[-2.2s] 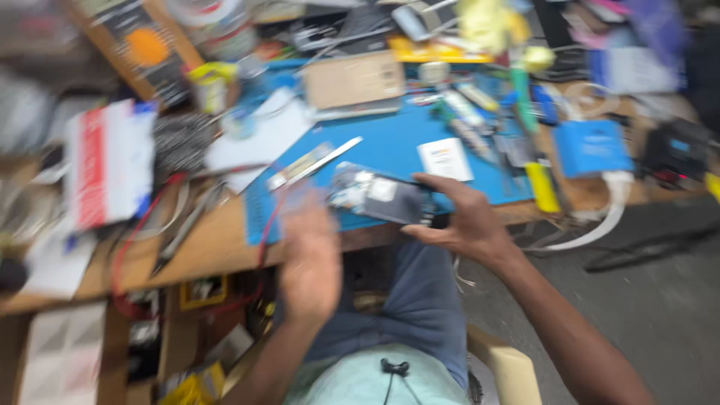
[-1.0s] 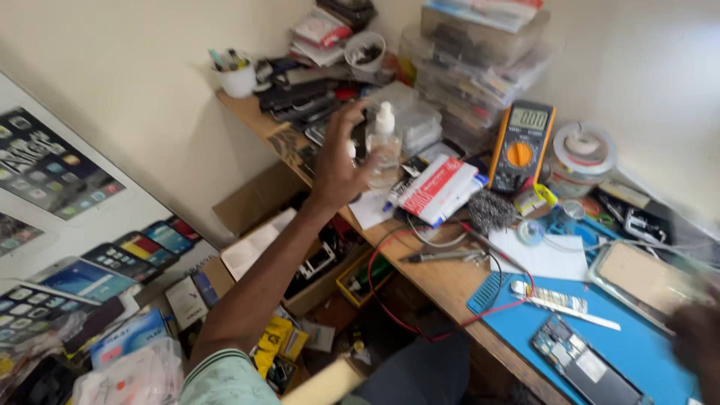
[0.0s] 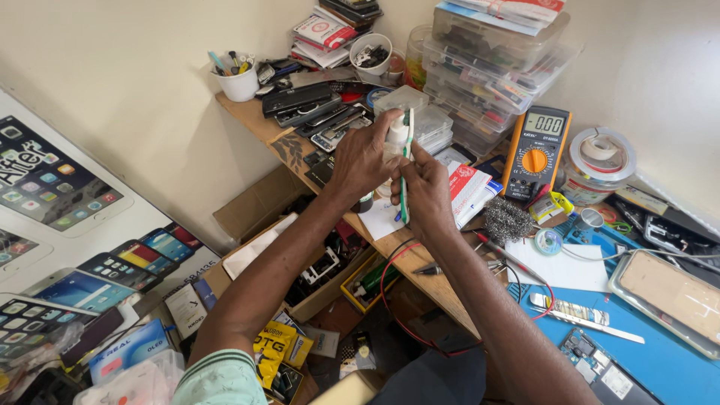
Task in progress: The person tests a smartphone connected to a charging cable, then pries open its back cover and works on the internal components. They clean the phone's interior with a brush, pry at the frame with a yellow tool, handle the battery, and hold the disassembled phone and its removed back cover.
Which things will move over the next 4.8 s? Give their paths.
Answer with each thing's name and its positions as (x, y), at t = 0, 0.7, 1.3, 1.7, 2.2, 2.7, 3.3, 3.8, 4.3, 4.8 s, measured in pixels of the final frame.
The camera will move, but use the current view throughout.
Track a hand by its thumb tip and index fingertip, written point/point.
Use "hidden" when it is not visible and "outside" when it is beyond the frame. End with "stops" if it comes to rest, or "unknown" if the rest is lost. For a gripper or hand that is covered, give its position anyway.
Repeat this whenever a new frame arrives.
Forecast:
opened smartphone with exposed circuit board: (605, 372) (605, 372) (620, 398) (622, 391) outside (633, 402) (631, 403) (641, 402) (613, 404) (604, 397)
green and white toothbrush: (406, 169) outside outside outside outside outside outside outside outside outside
left hand: (405, 153)/(401, 104) outside/(687, 388) outside outside outside outside outside outside outside outside
right hand: (402, 161)/(399, 141) outside outside outside outside outside outside outside outside outside

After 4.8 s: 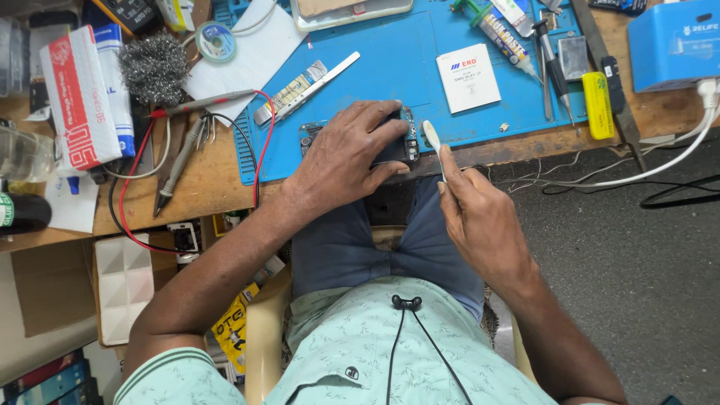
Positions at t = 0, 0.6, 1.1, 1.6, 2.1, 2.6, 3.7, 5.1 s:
opened smartphone with exposed circuit board: (366, 138) (360, 136) (360, 137) (362, 139) (363, 137) (363, 137) (359, 124) (360, 87)
green and white toothbrush: (444, 169) (433, 165) (434, 161) (432, 168) (468, 169) (433, 161) (455, 159) (477, 132)
left hand: (404, 172)/(403, 123) (400, 164)/(400, 125) (400, 163)/(399, 126) (402, 168)/(402, 129) (402, 171)/(401, 129) (402, 166)/(401, 127) (400, 158)/(369, 62) (396, 113)/(357, 15)
right hand: (439, 188)/(440, 142) (430, 183)/(423, 141) (429, 181)/(423, 139) (426, 179)/(420, 133) (471, 187)/(472, 144) (430, 177)/(426, 138) (448, 187)/(446, 128) (463, 162)/(469, 109)

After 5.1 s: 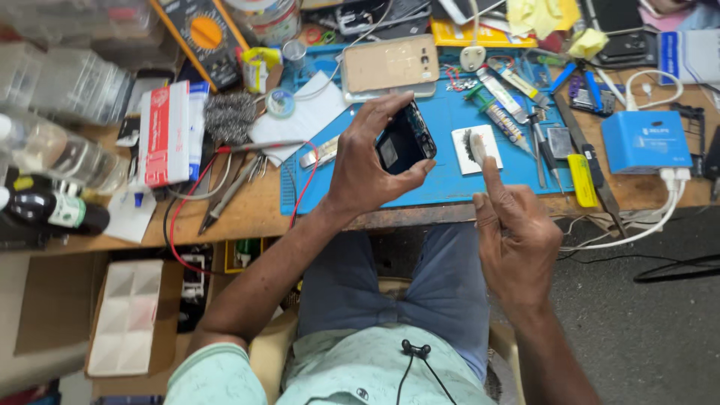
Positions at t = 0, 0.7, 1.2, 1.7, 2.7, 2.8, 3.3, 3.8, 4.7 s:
opened smartphone with exposed circuit board: (403, 141) (409, 150) (415, 170) (415, 179) (414, 181) (414, 180) (423, 180) (412, 171) (392, 170)
green and white toothbrush: (487, 180) (467, 183) (463, 199) (456, 193) (525, 221) (535, 200) (505, 201) (531, 150) (515, 149)
left hand: (427, 162)/(408, 95) (430, 169)/(411, 114) (430, 199)/(421, 125) (434, 209)/(421, 122) (433, 211)/(420, 132) (435, 214)/(422, 138) (437, 213)/(446, 140) (431, 195)/(436, 138) (415, 189)/(418, 136)
right hand: (476, 203)/(482, 162) (462, 204)/(454, 167) (458, 210)/(454, 170) (457, 204)/(454, 165) (516, 237)/(518, 197) (530, 217)/(537, 177) (488, 190)/(474, 183) (522, 154)/(523, 137) (446, 167)/(447, 157)

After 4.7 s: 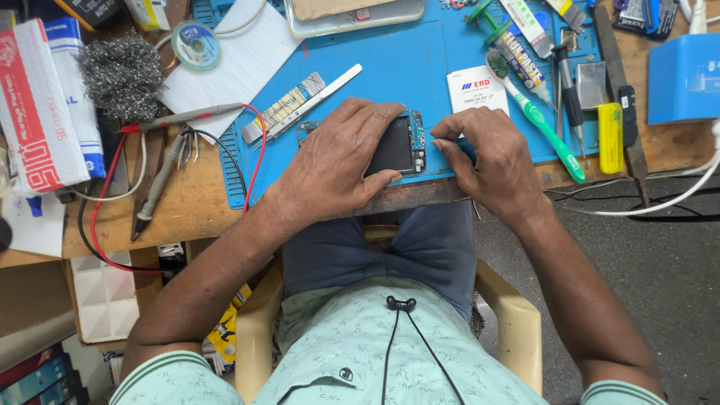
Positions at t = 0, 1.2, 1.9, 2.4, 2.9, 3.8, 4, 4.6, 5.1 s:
flux paste syringe with green plunger: (514, 54) (514, 54) (514, 54) (514, 54) (514, 54) (575, 78) (529, 116) (512, 122) (510, 124)
left hand: (397, 181)/(399, 107) (395, 181)/(396, 107) (393, 181)/(393, 109) (364, 273)/(368, 270) (340, 273)/(342, 251) (363, 209)/(359, 155) (383, 188)/(368, 130) stops
right hand: (438, 144)/(440, 132) (431, 145)/(436, 124) (435, 146)/(435, 120) (632, 100)/(636, 76) (638, 76)/(644, 49) (562, 108)/(714, 40) (501, 129)/(610, 108) (488, 135)/(590, 110) (486, 134)/(586, 112)

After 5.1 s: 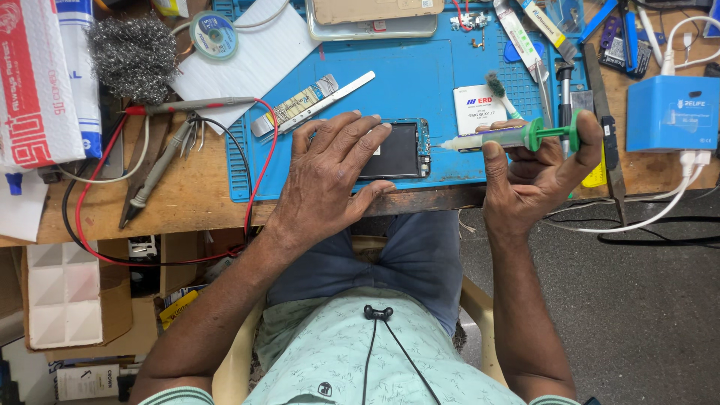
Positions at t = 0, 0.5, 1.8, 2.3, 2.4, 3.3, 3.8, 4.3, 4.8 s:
opened smartphone with exposed circuit board: (371, 151) (371, 151) (371, 151) (371, 151) (371, 151) (371, 151) (363, 138) (346, 126) (346, 126)
flux paste syringe with green plunger: (512, 137) (489, 100) (453, 82) stops
yellow soldering iron: hidden hidden hidden (498, 192) (487, 176) (484, 158) (418, 132) (467, 222) (448, 227)
flat metal strip wrapped with solder wire: (295, 106) (295, 106) (295, 106) (295, 106) (295, 106) (306, 94) (310, 135) (356, 179) (358, 173)
left hand: (394, 191)/(386, 126) (387, 187)/(380, 125) (119, 138)/(111, 125) (214, 147)/(215, 137) (243, 128)/(248, 120) (303, 94)/(286, 88) (305, 122)/(288, 76) (356, 176)/(350, 149) (365, 173)/(355, 145)
right hand: (492, 144)/(585, 128) (487, 97)/(514, 43) unknown

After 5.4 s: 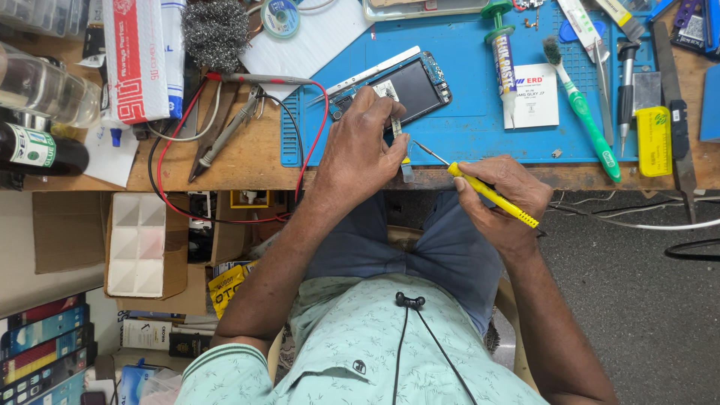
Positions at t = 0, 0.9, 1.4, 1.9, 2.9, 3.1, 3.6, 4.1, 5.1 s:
yellow soldering iron: (480, 188) (500, 187) (501, 191) (496, 190) (509, 124) (499, 122) (490, 116) (487, 115) (499, 115)
flat metal strip wrapped with solder wire: (398, 139) (399, 131) (397, 123) (396, 124) (373, 103) (290, 78) (284, 64) stops
left hand: (406, 138)/(398, 114) (413, 155)/(402, 142) (420, 182)/(421, 152) (420, 183)/(420, 154) (367, 154)/(366, 135) (307, 118)/(300, 95) (389, 126)/(373, 41) (387, 125)/(370, 44) (385, 124)/(374, 49)
right hand: (458, 178)/(463, 165) (477, 175)/(481, 163) (479, 178)/(484, 166) (475, 180)/(479, 168) (489, 116)/(496, 95) (480, 112)/(487, 90) (474, 108)/(480, 87) (472, 107)/(478, 86) (482, 108)/(487, 89)

